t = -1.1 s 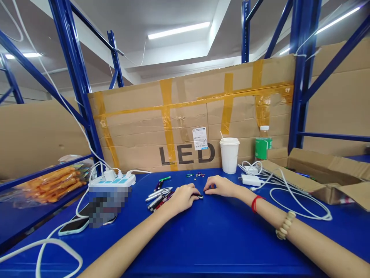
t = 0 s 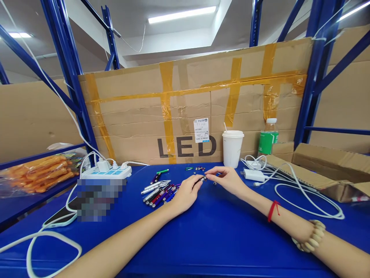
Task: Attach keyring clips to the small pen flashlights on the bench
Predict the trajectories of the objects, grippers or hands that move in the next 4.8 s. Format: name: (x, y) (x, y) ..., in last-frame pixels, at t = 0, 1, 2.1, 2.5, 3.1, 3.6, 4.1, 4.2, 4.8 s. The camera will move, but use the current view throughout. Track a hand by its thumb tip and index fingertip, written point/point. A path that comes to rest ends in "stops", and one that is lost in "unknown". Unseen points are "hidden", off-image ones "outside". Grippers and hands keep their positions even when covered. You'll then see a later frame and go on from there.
black pen flashlight: (198, 181) (203, 188) (200, 184) (204, 190) (202, 183) (201, 181) (202, 184) (204, 186) (204, 187)
small metal keyring clip: (205, 176) (209, 185) (207, 181) (210, 187) (207, 183) (205, 179) (207, 181) (208, 184) (208, 186)
left hand: (202, 180)/(208, 178) (207, 187)/(211, 190) (206, 184)/(211, 183) (208, 189)/(213, 195) (206, 182)/(209, 183) (204, 181)/(208, 181) (206, 183)/(209, 191) (207, 186)/(210, 193) (206, 187)/(209, 196)
right hand: (206, 176)/(204, 175) (208, 191)/(211, 189) (208, 183)/(206, 182) (209, 192)/(213, 191) (204, 182)/(208, 182) (206, 180)/(206, 180) (208, 184)/(209, 183) (209, 187)/(210, 186) (208, 188)/(213, 190)

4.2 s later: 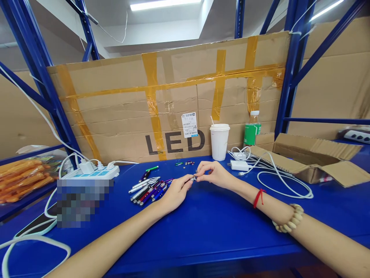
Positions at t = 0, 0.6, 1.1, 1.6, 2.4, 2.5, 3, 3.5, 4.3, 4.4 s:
left hand: (193, 179)/(197, 186) (193, 180)/(196, 189) (191, 174)/(195, 177) (191, 176)/(196, 180) (192, 180)/(193, 182) (192, 179)/(196, 178) (191, 176)/(193, 182) (194, 184)/(192, 188) (193, 178)/(198, 174) (191, 175)/(194, 171)
right hand: (196, 180)/(197, 179) (195, 181)/(200, 182) (193, 173)/(190, 173) (194, 176)/(192, 176) (193, 178)/(195, 182) (191, 176)/(194, 181) (193, 177)/(193, 175) (195, 185)/(204, 184) (191, 173)/(198, 176) (197, 163)/(201, 167)

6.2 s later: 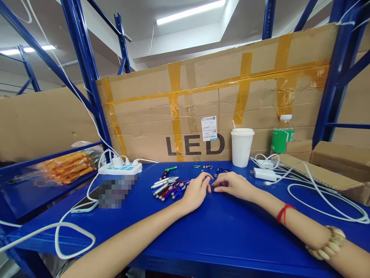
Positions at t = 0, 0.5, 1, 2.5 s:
right hand: (215, 190)/(212, 189) (214, 191)/(211, 191) (214, 190)/(210, 191) (214, 176)/(209, 172)

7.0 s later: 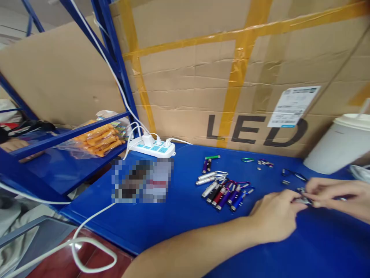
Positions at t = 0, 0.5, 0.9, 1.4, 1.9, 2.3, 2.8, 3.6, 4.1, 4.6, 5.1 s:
black pen flashlight: (302, 201) (309, 207) (307, 204) (315, 213) (319, 213) (320, 214) (318, 211) (310, 207) (308, 206) (317, 220) (320, 220)
small metal keyring clip: (306, 198) (318, 207) (319, 204) (331, 214) (340, 215) (336, 214) (332, 212) (315, 203) (321, 207) (340, 230) (335, 224)
left hand: (306, 206)/(309, 201) (313, 205)/(321, 216) (318, 207)/(324, 216) (331, 217)/(321, 227) (337, 219)/(320, 226) (337, 220)/(319, 224) (337, 216)/(325, 212) (326, 212)/(321, 207) (318, 208)/(314, 213) (322, 224)/(316, 225) (325, 222)/(316, 225)
right hand: (310, 204)/(318, 212) (319, 211)/(327, 215) (324, 215)/(329, 212) (346, 219)/(329, 215) (359, 218)/(326, 212) (350, 215)/(317, 204) (351, 218)/(319, 209) (326, 209)/(310, 202) (333, 219)/(313, 208) (345, 241)/(350, 237) (340, 236)/(341, 232)

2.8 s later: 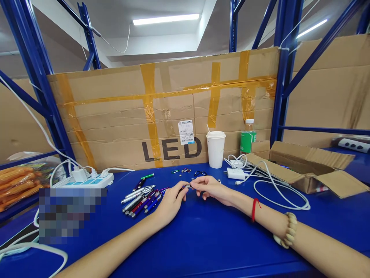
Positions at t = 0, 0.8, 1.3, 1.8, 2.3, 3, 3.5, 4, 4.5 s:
black pen flashlight: (185, 188) (184, 188) (184, 188) (188, 195) (187, 194) (185, 189) (186, 188) (188, 195) (181, 190)
small metal keyring clip: (190, 185) (188, 185) (188, 185) (192, 195) (191, 193) (190, 186) (189, 186) (191, 194) (194, 190)
left hand: (188, 186)/(192, 189) (187, 187)/(193, 187) (186, 187)/(190, 192) (189, 196)/(189, 199) (188, 194)/(187, 199) (188, 189)/(194, 188) (188, 187)/(194, 190) (190, 196)/(189, 200) (188, 187)/(188, 188)
right hand: (190, 184)/(190, 188) (188, 185)/(191, 186) (188, 189)/(190, 189) (191, 199)/(200, 198) (189, 197)/(198, 197) (186, 190)/(195, 192) (190, 191)/(190, 189) (190, 199)/(198, 197) (191, 175)/(195, 181)

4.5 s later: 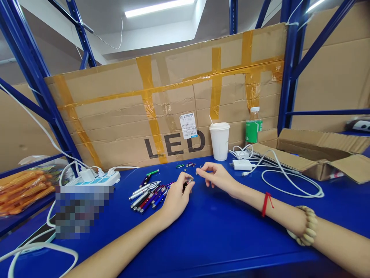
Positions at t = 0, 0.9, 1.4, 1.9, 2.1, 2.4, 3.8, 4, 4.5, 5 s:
left hand: (193, 181)/(194, 181) (194, 180)/(196, 183) (195, 180)/(197, 183) (197, 183)/(199, 187) (197, 183)/(200, 187) (198, 184)/(199, 185) (197, 183)/(199, 186) (198, 183)/(199, 186) (198, 183)/(199, 187) (194, 181)/(195, 182)
right hand: (196, 169)/(201, 174) (208, 175)/(206, 177) (206, 179)/(207, 179) (200, 185)/(202, 185) (200, 185)/(202, 185) (202, 185)/(202, 184) (201, 188)/(199, 185) (200, 187)/(198, 185) (201, 187)/(199, 185) (198, 182)/(197, 179)

